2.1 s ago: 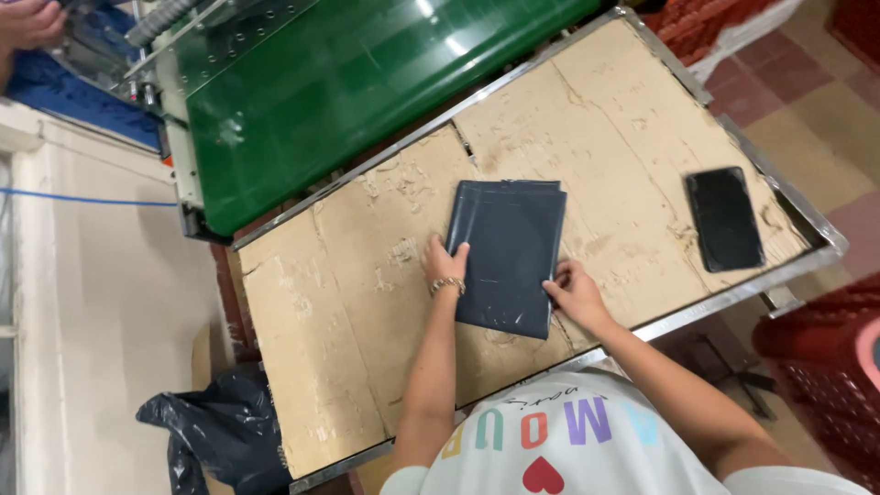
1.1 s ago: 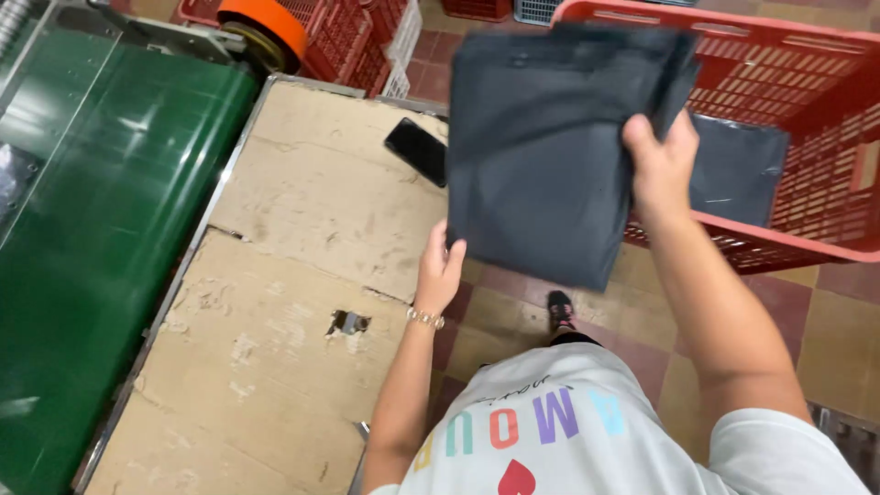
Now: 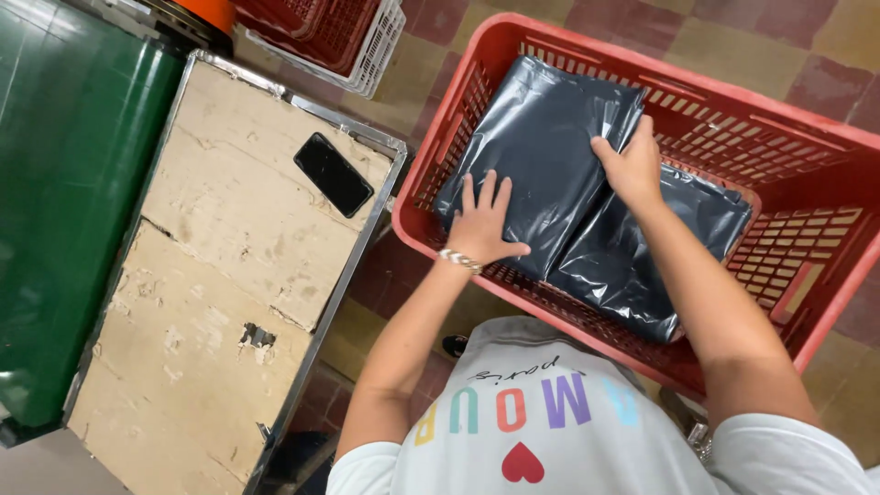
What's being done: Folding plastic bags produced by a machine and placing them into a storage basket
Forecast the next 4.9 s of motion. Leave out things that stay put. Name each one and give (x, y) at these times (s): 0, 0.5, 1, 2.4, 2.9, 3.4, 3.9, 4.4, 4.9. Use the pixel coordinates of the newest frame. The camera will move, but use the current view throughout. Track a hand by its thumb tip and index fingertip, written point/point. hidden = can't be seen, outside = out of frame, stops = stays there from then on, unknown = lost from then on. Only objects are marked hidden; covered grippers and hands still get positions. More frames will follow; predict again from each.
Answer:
black plastic bag: (539, 162) (525, 177) (400, 251) hidden hidden hidden hidden hidden hidden
left hand: (529, 255)/(506, 185) (515, 255)/(498, 200) (307, 381)/(294, 367) (183, 415)/(185, 416) (180, 413)/(186, 422) (181, 415)/(183, 421) (182, 419)/(186, 425) (179, 420)/(182, 427) (173, 386)/(176, 385)
right hand: (594, 140)/(627, 123) (601, 139)/(652, 107) (318, 259)/(304, 233) (224, 315)/(225, 276) (226, 312)/(225, 275) (236, 304)/(229, 273) (241, 306)/(235, 274) (241, 306)/(234, 275) (239, 308)/(230, 283)

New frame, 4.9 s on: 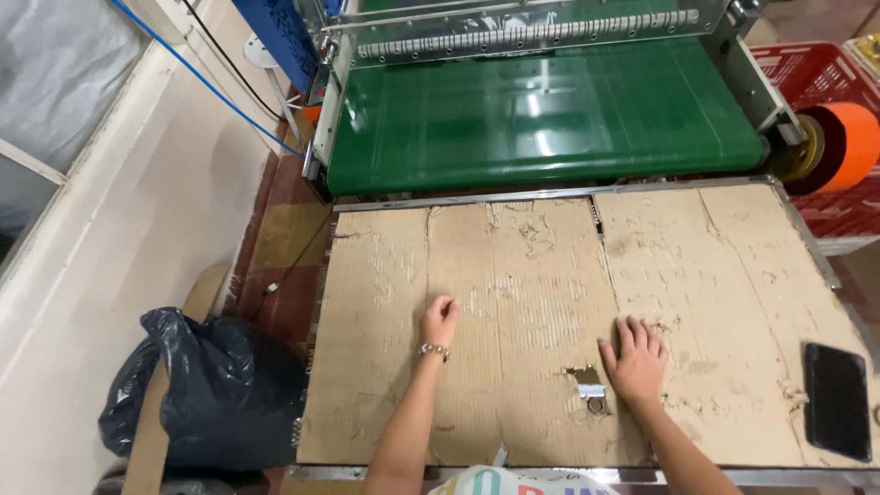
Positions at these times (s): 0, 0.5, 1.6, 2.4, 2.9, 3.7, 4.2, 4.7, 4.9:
black plastic bag: (469, 29) (469, 29) (478, 170) (462, 283) (486, 265) (503, 296) (505, 295) (505, 315) (504, 310)
left hand: (457, 302)/(454, 301) (481, 228)/(474, 229) (438, 246)/(435, 242) (342, 195)/(345, 211) (371, 382)/(357, 398) (378, 413)/(369, 417) (426, 388)/(400, 358) (489, 320)/(484, 288) (461, 286)/(448, 257)
right hand: (599, 340)/(617, 319) (609, 343)/(624, 324) (599, 332)/(619, 304) (674, 319)/(678, 334) (639, 351)/(647, 339) (666, 426)/(680, 407) (591, 402)/(600, 369) (513, 333)/(510, 301) (547, 284)/(565, 255)

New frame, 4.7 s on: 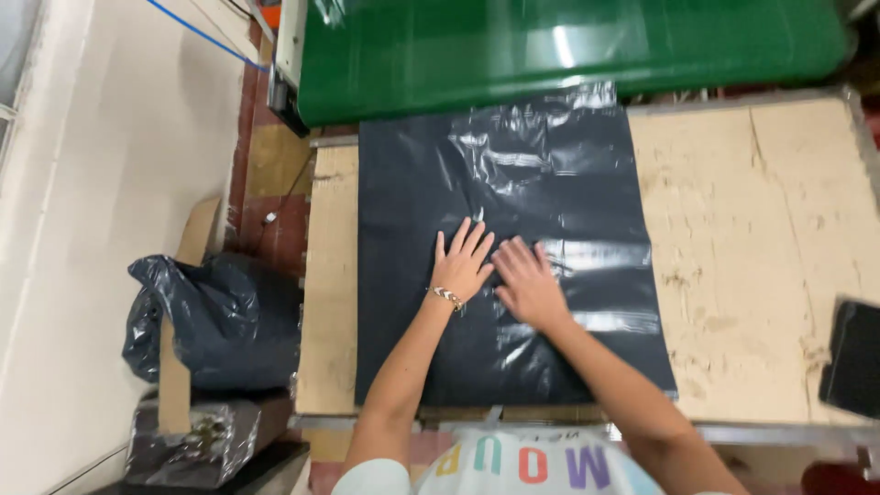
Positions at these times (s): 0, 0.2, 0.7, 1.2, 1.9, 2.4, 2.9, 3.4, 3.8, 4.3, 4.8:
black plastic bag: (506, 254) (505, 249) (507, 254) (514, 254) (509, 282) (514, 284) (518, 262) (512, 282) stops
left hand: (488, 260)/(483, 226) (458, 222)/(442, 189) (487, 214)/(478, 177) (465, 208)/(457, 174) (346, 224)/(340, 207) (414, 212)/(410, 184) (344, 227)/(344, 220) (370, 340)/(376, 344) (485, 330)/(477, 292) (506, 281)/(494, 244) (425, 346)/(429, 337)
right hand: (513, 275)/(512, 241) (555, 221)/(578, 187) (594, 132)/(636, 102) (617, 141)/(625, 132) (649, 216)/(630, 204) (580, 206)/(582, 177) (670, 192)/(672, 193) (651, 326)/(643, 322) (491, 334)/(496, 290) (506, 271)/(520, 233) (469, 365)/(476, 313)

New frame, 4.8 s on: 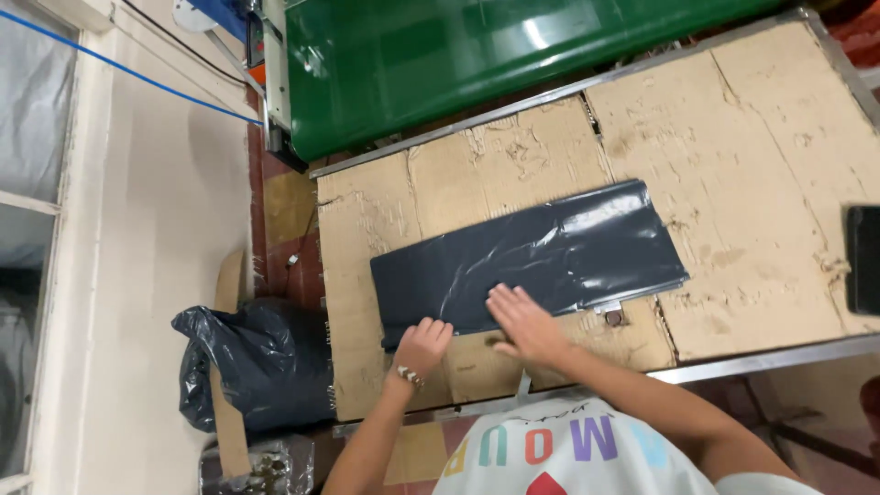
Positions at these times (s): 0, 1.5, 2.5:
black plastic bag: (528, 264) (582, 276) outside
left hand: (452, 339)/(454, 330) (546, 247)/(535, 235) outside
right hand: (497, 348)/(492, 296) (616, 331)/(636, 321) outside

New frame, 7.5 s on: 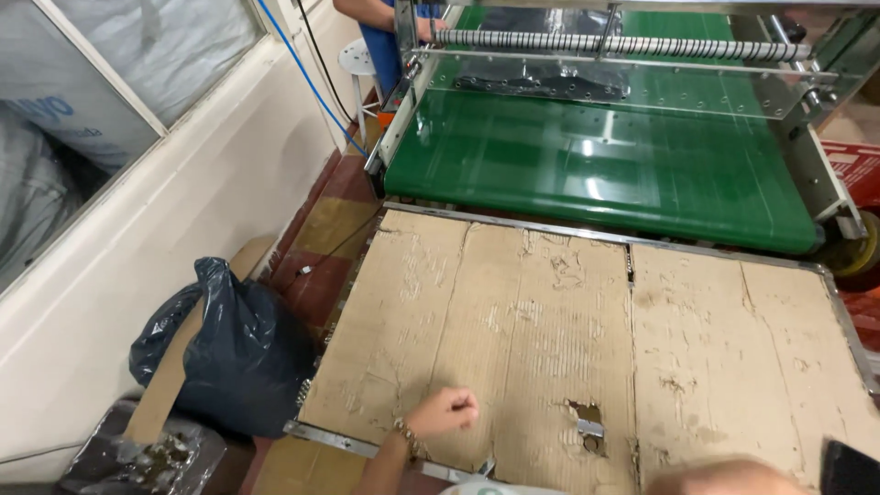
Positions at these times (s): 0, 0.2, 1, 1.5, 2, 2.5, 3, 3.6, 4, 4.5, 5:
black plastic bag: (543, 66) (543, 66) (543, 66) (543, 66) (533, 139) (518, 248) (512, 260) (524, 240) (540, 277) (544, 294) (514, 299)
left hand: (473, 412)/(471, 420) (494, 376)/(492, 379) (526, 259)/(522, 262) (507, 207)/(513, 217) (489, 222)/(488, 230) (422, 401)/(408, 388) (463, 183)/(455, 173) (381, 340)/(374, 345) (376, 403)/(367, 406) (375, 416)/(367, 416) (384, 422)/(376, 424)
right hand: outside (593, 394)/(594, 389) (613, 371)/(619, 352) (609, 371)/(616, 349) (607, 367)/(614, 349) (629, 363)/(643, 344) (679, 372)/(687, 373) (652, 375)/(670, 355) (677, 474)/(685, 458) (666, 469)/(676, 475) (685, 459)/(696, 466)

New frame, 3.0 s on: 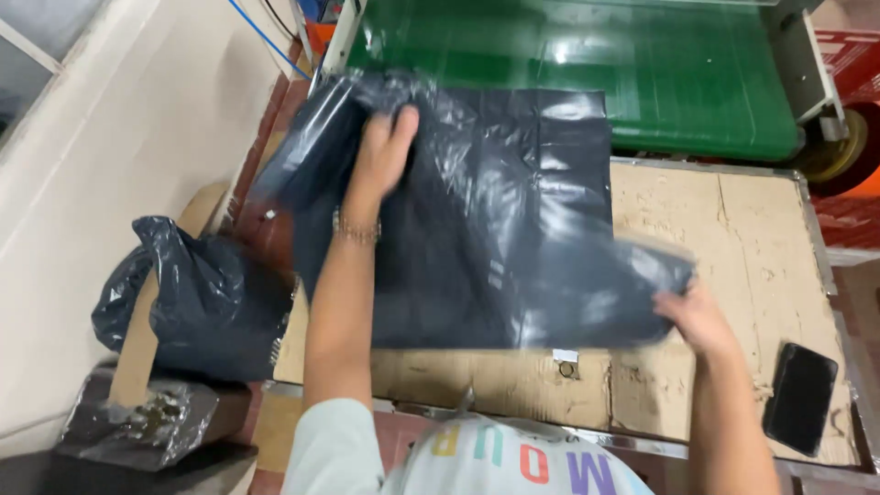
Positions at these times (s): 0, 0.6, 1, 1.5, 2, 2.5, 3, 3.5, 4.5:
black plastic bag: (474, 220) (488, 193) (507, 236) (513, 250) (482, 257) (497, 248) (528, 243) (550, 231) (540, 181)
left hand: (415, 120)/(406, 105) (351, 294)/(345, 300) (353, 357)/(345, 360) (355, 368)/(347, 369) (363, 373)/(356, 376) (356, 368)/(351, 371) (348, 381)/(344, 378) (413, 336)/(386, 305) (476, 137)/(480, 125)
right hand: (653, 300)/(660, 299) (626, 304)/(645, 283) (646, 392)/(654, 378) (636, 387)/(645, 391) (654, 376)/(664, 383) (648, 385)/(655, 387) (651, 409)/(655, 402) (587, 341)/(615, 311) (586, 143)/(595, 118)

